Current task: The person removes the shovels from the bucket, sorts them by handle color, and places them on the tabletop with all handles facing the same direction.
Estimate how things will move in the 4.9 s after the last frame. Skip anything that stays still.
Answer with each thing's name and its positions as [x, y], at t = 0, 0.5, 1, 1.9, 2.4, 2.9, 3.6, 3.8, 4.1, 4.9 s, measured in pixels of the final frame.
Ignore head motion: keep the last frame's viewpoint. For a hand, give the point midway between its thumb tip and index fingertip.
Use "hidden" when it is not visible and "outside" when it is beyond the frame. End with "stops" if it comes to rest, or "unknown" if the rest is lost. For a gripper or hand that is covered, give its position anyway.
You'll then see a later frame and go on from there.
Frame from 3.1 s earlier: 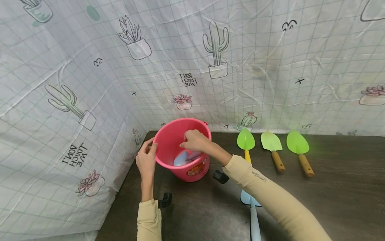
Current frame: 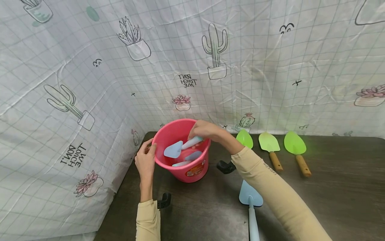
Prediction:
light blue wide-blade shovel: [182, 147] [182, 140] [182, 137] [183, 132] [185, 128] [185, 123] [197, 121] [202, 119] [207, 120] [216, 119]
right hand: [196, 141] [196, 135] [196, 130] [198, 126] [202, 123] [205, 119] [209, 125] [213, 124] [217, 125] [226, 124]

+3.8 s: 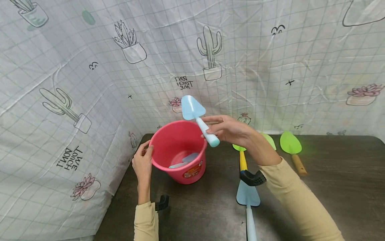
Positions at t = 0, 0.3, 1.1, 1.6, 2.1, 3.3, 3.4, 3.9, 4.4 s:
light blue wide-blade shovel: [199, 120] [204, 121] [213, 119] [217, 120] [223, 120] [236, 126] [236, 126] [239, 128] [243, 134]
right hand: [210, 124] [214, 125] [223, 124] [227, 124] [232, 124] [245, 130] [246, 130] [249, 133] [253, 138]

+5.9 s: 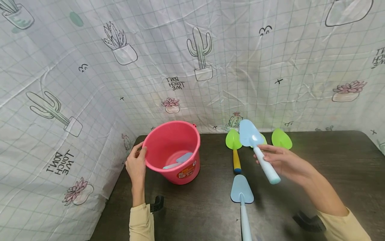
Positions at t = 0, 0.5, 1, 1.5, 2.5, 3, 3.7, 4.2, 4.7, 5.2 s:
light blue wide-blade shovel: [257, 150] [262, 155] [265, 159] [269, 164] [273, 179] [278, 183] [283, 192] [286, 201] [284, 203] [281, 204]
right hand: [265, 153] [270, 157] [275, 161] [278, 166] [280, 180] [286, 185] [293, 195] [296, 203] [295, 206] [291, 208]

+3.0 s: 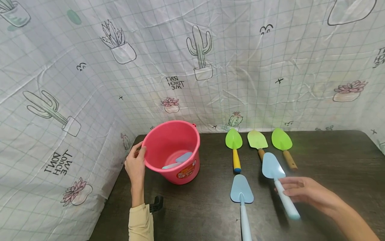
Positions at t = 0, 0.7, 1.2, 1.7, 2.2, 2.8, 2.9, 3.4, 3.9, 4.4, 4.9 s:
light blue wide-blade shovel: [278, 184] [284, 193] [286, 201] [284, 203] [281, 204] stops
right hand: [286, 186] [293, 196] [296, 204] [295, 207] [291, 209] [290, 192] [289, 190] [282, 182] [273, 173] [266, 167] [260, 162]

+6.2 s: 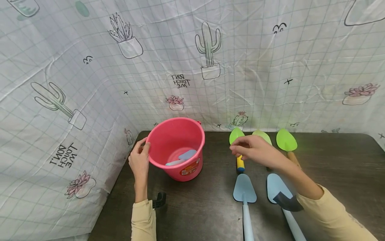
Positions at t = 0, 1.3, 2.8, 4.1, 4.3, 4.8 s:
right hand: [236, 150] [205, 151] [181, 148] [178, 149] [178, 151] [181, 157]

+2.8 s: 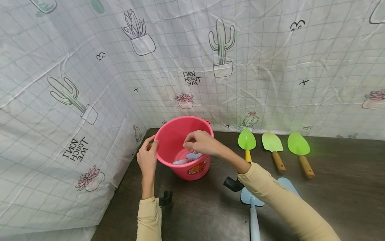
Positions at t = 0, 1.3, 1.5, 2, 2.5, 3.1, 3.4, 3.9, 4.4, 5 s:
right hand: [191, 146] [187, 148] [187, 149] [190, 156] [189, 159] [188, 160] [191, 157] [194, 153] [195, 154] [194, 147]

